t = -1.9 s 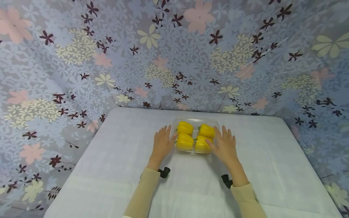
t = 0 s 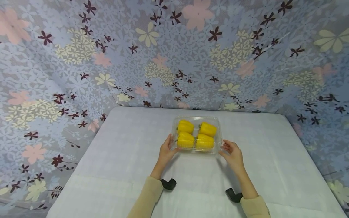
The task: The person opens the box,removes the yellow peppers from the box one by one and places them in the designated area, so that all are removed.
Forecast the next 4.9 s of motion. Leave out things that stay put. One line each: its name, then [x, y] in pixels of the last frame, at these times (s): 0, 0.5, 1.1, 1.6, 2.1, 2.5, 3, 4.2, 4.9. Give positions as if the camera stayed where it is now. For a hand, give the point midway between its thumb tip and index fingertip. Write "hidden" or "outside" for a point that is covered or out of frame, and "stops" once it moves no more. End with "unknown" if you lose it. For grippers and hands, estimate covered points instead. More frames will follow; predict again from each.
clear plastic clamshell box: [197, 135] [197, 135] [196, 134] [197, 134] [197, 133] [197, 130] [197, 126] stops
left hand: [180, 140] [180, 140] [180, 139] [179, 138] [179, 131] [177, 112] [180, 106] [181, 113] [185, 120]
right hand: [225, 145] [225, 147] [225, 148] [225, 147] [226, 145] [225, 146] [225, 146] [223, 137] [223, 136]

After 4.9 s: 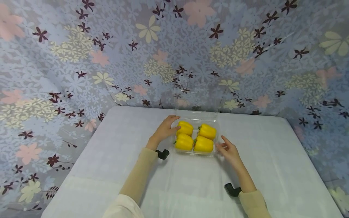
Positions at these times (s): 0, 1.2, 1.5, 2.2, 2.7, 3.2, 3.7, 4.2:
left hand: [185, 122] [188, 128] [187, 128] [187, 128] [188, 128] [188, 128] [188, 129] [189, 126]

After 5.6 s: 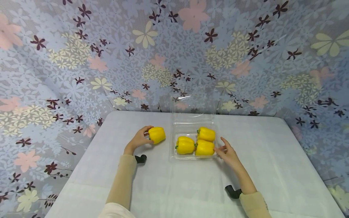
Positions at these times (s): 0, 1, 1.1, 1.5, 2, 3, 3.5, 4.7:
yellow bell pepper: [185, 145] [185, 145] [185, 145] [186, 146] [186, 146] [174, 133] [143, 128] [140, 136]
left hand: [159, 133] [186, 133] [192, 138] [192, 144] [192, 145] [180, 133] [150, 127] [146, 133]

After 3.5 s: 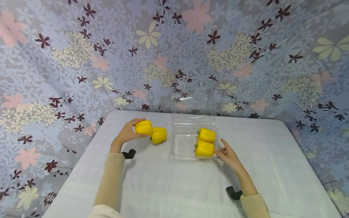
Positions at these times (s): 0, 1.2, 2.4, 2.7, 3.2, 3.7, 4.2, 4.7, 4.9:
yellow bell pepper: [144, 128] [141, 136] stops
yellow bell pepper: [204, 149] [204, 149] [205, 148] [204, 148] [204, 149] [202, 147] [187, 138] [163, 138] [159, 145]
left hand: [151, 127] [147, 133] [210, 147] [209, 147] [209, 147] [206, 144] [191, 135] [167, 136] [163, 142]

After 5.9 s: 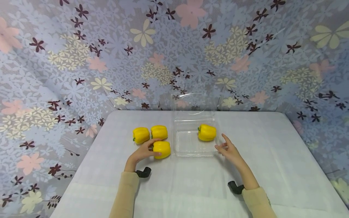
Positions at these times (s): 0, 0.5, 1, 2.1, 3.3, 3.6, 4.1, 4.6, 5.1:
yellow bell pepper: [207, 133] [207, 133] [207, 133] [209, 133] [202, 131] [186, 126] [147, 137] [140, 151] [143, 154]
left hand: [166, 146] [159, 140] [186, 125] [211, 130] [203, 128] [186, 124] [149, 135] [142, 149] [145, 151]

